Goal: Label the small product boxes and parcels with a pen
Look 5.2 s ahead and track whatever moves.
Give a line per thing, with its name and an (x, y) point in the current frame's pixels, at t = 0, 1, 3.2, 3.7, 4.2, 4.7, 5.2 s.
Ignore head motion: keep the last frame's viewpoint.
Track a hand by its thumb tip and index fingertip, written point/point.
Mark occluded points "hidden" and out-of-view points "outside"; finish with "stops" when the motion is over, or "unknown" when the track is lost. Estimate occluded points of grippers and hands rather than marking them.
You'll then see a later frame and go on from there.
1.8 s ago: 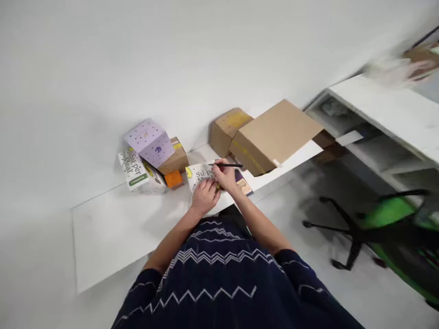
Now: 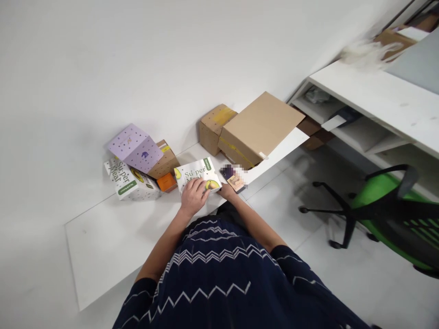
smartphone with picture case: (234, 178) (232, 186) (193, 194) (205, 191) (243, 187) (229, 178) (228, 178)
white Super Meal box: (199, 177) (198, 177) (185, 178) (185, 178) (198, 178) (199, 171) (191, 145)

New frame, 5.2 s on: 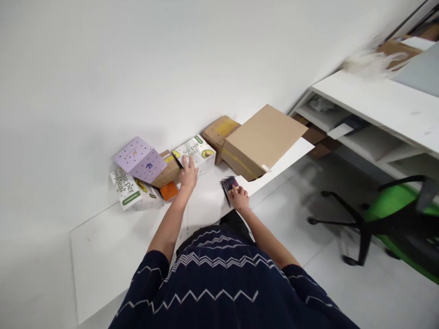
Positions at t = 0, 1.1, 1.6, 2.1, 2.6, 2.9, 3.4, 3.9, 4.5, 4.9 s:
purple dotted box: (140, 160) (145, 160) (199, 191) (198, 191) (202, 190) (202, 194) (200, 197) stops
left hand: (197, 169)/(191, 156) (151, 172)/(134, 155) (198, 202)/(192, 186) (198, 204)/(183, 187) (200, 204)/(190, 186) (206, 203)/(197, 186) (195, 215)/(181, 196) (205, 206)/(196, 188) (197, 213)/(182, 194) (198, 212)/(183, 194)
right hand: (230, 193)/(233, 185) (236, 192)/(240, 185) (231, 197)/(233, 189) (224, 210)/(221, 207) (222, 214)/(220, 211) (221, 214)/(219, 212) (221, 204)/(220, 197) (215, 199)/(213, 196) (227, 201)/(226, 201) (225, 200)/(226, 198)

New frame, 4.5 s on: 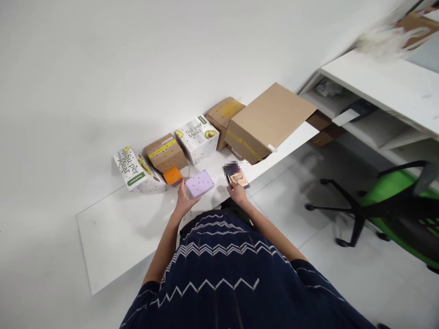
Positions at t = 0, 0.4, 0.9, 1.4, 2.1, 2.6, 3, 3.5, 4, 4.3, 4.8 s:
black pen: (228, 180) (223, 178) (235, 178) (207, 179) (200, 183) (199, 181) (222, 169) (216, 178) (218, 183) stops
smartphone with picture case: (236, 175) (236, 175) (236, 175) (236, 175) (236, 175) (236, 175) (236, 175) (236, 175) (234, 174) (234, 185) (207, 191)
purple dotted box: (200, 185) (200, 185) (201, 182) (195, 181) (196, 181) (196, 181) (200, 182) (201, 180) (202, 176) (202, 177) hidden
left hand: (199, 198)/(183, 180) (200, 197)/(185, 180) (201, 194)/(189, 177) (206, 191)/(208, 189) (205, 191)/(208, 189) (205, 191)/(208, 189) (205, 191)/(208, 190) (204, 191)/(206, 189) (206, 185)/(208, 185) (206, 185)/(208, 184) (197, 184)/(209, 189)
right hand: (228, 187)/(227, 188) (226, 186)/(227, 184) (228, 177)/(227, 176) (204, 179)/(204, 179) (203, 181)/(203, 182) (204, 180)/(204, 182) (225, 173)/(223, 173) (222, 181)/(226, 179) (232, 181)/(240, 171) (239, 180)/(236, 178) (214, 180)/(200, 186)

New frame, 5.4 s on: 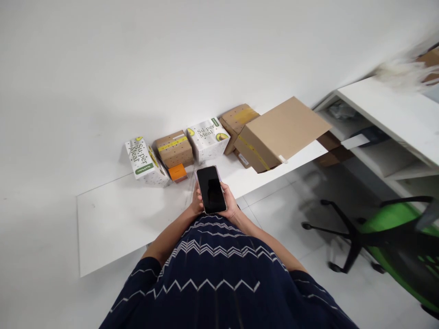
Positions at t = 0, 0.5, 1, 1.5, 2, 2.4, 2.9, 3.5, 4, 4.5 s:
smartphone with picture case: (211, 190) (215, 189) (224, 188) (241, 182) stops
purple dotted box: hidden (198, 176) (198, 176) (208, 176) (207, 177) (209, 178) (212, 112) (207, 114) stops
small orange box: (178, 173) (178, 173) (178, 173) (178, 173) (178, 173) (178, 173) (178, 173) (179, 171) (201, 181) (202, 181)
right hand: (217, 182)/(203, 186) (218, 181)/(203, 184) (224, 180)/(210, 181) (237, 181)/(239, 179) (230, 184)/(236, 177) (232, 183)/(237, 178) (232, 184)/(237, 179) (232, 185)/(237, 180) (234, 185)/(239, 179) (219, 185)/(220, 182)

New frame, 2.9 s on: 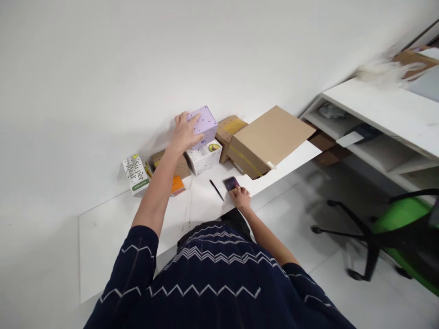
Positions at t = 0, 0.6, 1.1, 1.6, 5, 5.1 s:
small orange box: (178, 186) (178, 183) (200, 192) (201, 192) (209, 189) (208, 188)
left hand: (206, 136)/(197, 116) (182, 193)/(177, 179) (202, 200)/(192, 183) (201, 200)/(192, 187) (213, 198)/(213, 191) (211, 196)/(212, 190)
right hand: (232, 192)/(236, 186) (232, 193)/(237, 188) (234, 193)/(238, 187) (219, 194)/(220, 191) (217, 180)/(216, 184) (213, 184)/(215, 186)

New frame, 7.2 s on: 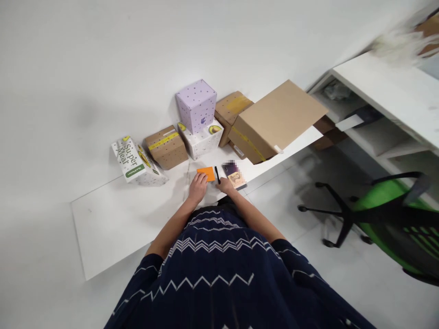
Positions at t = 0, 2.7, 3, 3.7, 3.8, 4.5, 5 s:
smartphone with picture case: (235, 175) (209, 189) (215, 186) (229, 176) stops
small orange box: (206, 174) (206, 175) (206, 175) (208, 175) (207, 174) (214, 151) (217, 151)
left hand: (207, 182)/(209, 176) (201, 177)/(208, 186) (206, 181)/(208, 178) (205, 181)/(206, 169) (205, 181)/(205, 167) (211, 161)/(213, 152) (173, 159)/(162, 144)
right hand: (217, 186)/(218, 184) (214, 181)/(200, 186) (221, 178)/(207, 181) (226, 181)/(232, 173) (225, 181)/(232, 173) stops

